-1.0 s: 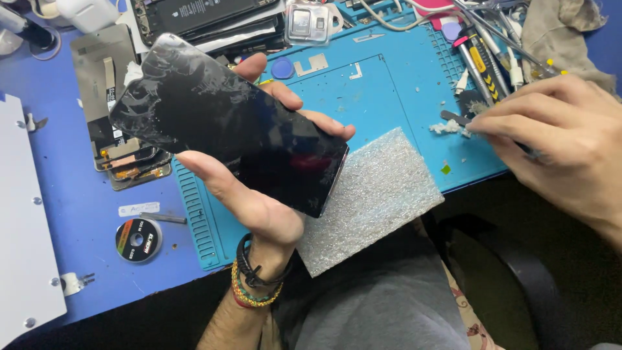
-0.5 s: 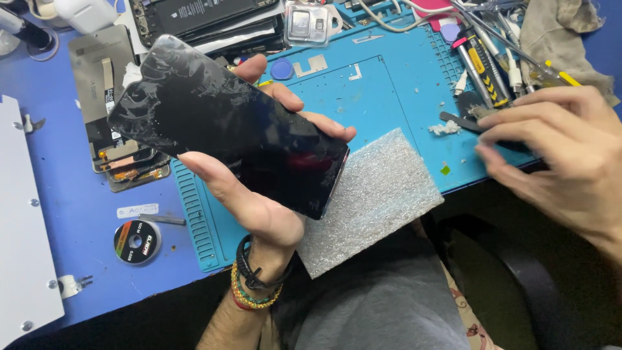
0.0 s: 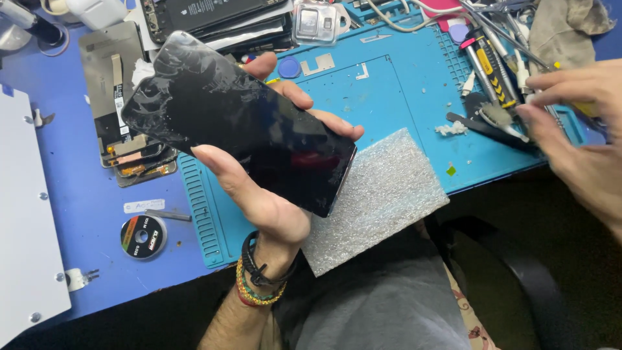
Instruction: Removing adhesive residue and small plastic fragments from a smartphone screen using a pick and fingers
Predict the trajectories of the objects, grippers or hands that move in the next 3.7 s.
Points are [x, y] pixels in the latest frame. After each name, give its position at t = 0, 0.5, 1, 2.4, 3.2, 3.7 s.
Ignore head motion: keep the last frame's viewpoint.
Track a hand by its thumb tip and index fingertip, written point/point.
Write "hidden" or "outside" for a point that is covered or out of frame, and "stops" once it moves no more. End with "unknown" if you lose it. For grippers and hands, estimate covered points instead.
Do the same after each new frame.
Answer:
black smartphone screen with adhesive residue: [241, 124] [242, 125] [243, 123] [301, 125] [377, 242] [457, 180]
small whitish wad of adhesive: hidden [483, 127] [427, 152] hidden [418, 151] [494, 128]
left hand: [199, 151]/[267, 64] [201, 150]/[270, 64] [204, 147]/[270, 61] [220, 139]/[349, 62] [343, 214]/[406, 210] [356, 321]/[359, 263]
right hand: [516, 104]/[539, 96] [482, 123]/[493, 121] [435, 156]/[431, 143] [488, 153]/[486, 144] [415, 155]/[429, 143] [495, 126]/[500, 115]

